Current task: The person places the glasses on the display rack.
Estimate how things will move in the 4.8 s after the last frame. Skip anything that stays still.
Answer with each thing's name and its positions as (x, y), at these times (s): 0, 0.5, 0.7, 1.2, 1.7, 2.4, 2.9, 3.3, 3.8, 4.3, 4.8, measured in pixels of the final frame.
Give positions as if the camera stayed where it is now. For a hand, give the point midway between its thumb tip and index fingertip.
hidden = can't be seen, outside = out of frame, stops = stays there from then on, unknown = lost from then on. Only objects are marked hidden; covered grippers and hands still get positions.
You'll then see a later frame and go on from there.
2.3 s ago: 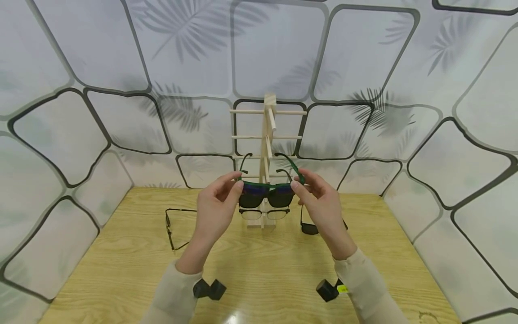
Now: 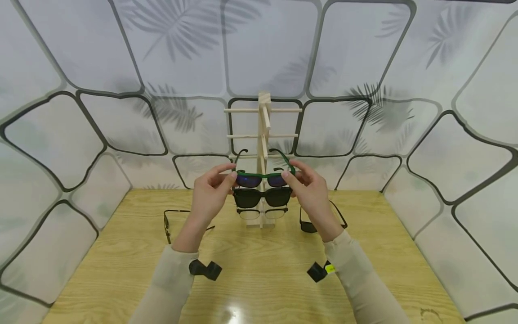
metal-frame aviator sunglasses: (168, 229) (168, 229) (168, 229) (168, 229) (168, 229) (168, 229) (168, 229) (166, 233) (167, 240) (168, 242) (171, 245)
left hand: (236, 170) (236, 170) (233, 172) (216, 192) (180, 209) (161, 210) (166, 209) (168, 212) (169, 218) (167, 219) (165, 220)
right hand: (285, 166) (286, 166) (291, 167) (291, 190) (249, 230) (196, 254) (179, 258) (176, 260) (177, 256) (179, 256) (184, 253)

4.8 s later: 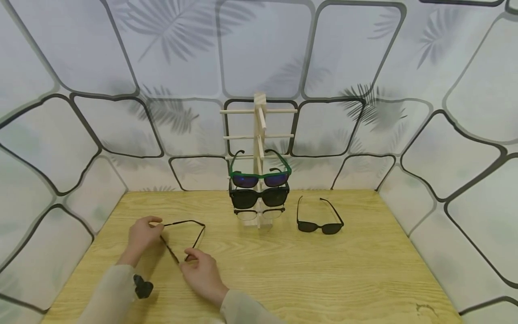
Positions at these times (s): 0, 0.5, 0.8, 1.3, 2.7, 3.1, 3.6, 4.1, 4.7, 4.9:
metal-frame aviator sunglasses: (168, 247) (172, 250) (172, 253) (171, 253) (172, 234) (175, 228) (179, 223) (185, 216) (196, 205) (199, 202)
left hand: (162, 222) (157, 230) (155, 235) (155, 235) (150, 221) (152, 218) (152, 215) (156, 206) (162, 197) (164, 193)
right hand: (182, 255) (193, 250) (195, 248) (194, 246) (198, 220) (196, 216) (198, 209) (208, 199) (218, 189) (223, 186)

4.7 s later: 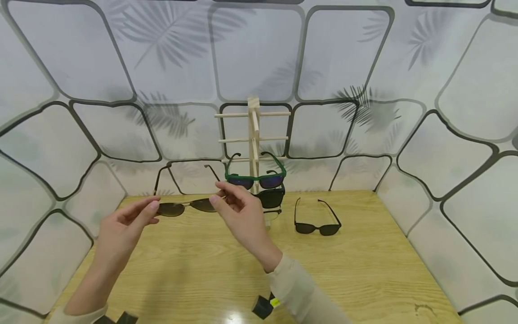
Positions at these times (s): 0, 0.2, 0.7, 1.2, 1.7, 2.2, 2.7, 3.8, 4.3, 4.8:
metal-frame aviator sunglasses: (187, 206) (190, 203) (201, 193) (213, 188) (223, 184) (236, 181) (247, 177) (255, 166) (255, 162) (255, 161)
left hand: (158, 200) (161, 196) (171, 188) (181, 182) (191, 177) (205, 173) (214, 170) (224, 162) (225, 157) (225, 155)
right hand: (213, 191) (218, 187) (232, 178) (246, 174) (258, 170) (271, 167) (280, 164) (285, 153) (284, 150) (283, 148)

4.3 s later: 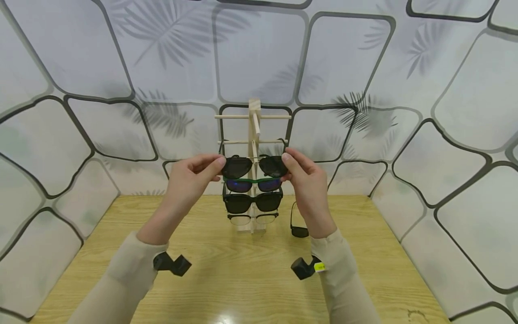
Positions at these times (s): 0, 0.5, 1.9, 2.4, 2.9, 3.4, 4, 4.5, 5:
left hand: (225, 159) (225, 157) (226, 152) (219, 156) (227, 193) (263, 226) (293, 241) (297, 239) (299, 235)
right hand: (284, 153) (283, 151) (284, 149) (292, 153) (304, 175) (317, 196) (331, 213) (336, 220) (335, 223)

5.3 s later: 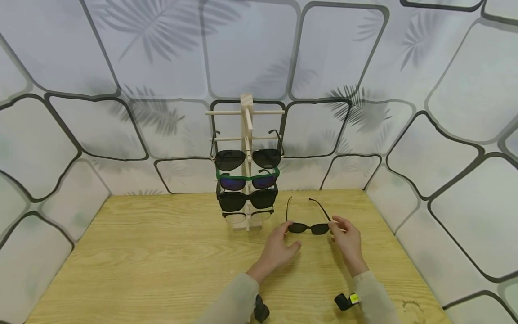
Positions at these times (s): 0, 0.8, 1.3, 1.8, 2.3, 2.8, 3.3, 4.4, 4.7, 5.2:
black slim-frame sunglasses: (308, 228) (308, 228) (309, 235) (308, 236) (308, 238) (310, 236) (314, 232) (321, 223) (322, 219) (323, 213)
left hand: (296, 231) (296, 229) (295, 231) (293, 230) (292, 230) (294, 226) (298, 222) (302, 210) (304, 205) (303, 198)
right hand: (331, 220) (329, 223) (329, 224) (329, 226) (329, 228) (331, 225) (336, 221) (345, 210) (350, 206) (352, 200)

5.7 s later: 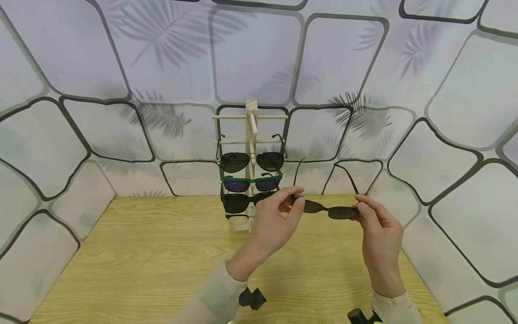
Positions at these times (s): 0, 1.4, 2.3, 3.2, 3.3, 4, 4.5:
black slim-frame sunglasses: (325, 210) (316, 191) (302, 179) (281, 165) (276, 164) (260, 158) (258, 148)
left hand: (305, 195) (291, 177) (274, 165) (248, 152) (244, 151) (233, 142) (228, 135)
right hand: (357, 199) (350, 177) (337, 164) (313, 147) (309, 146) (297, 140) (292, 132)

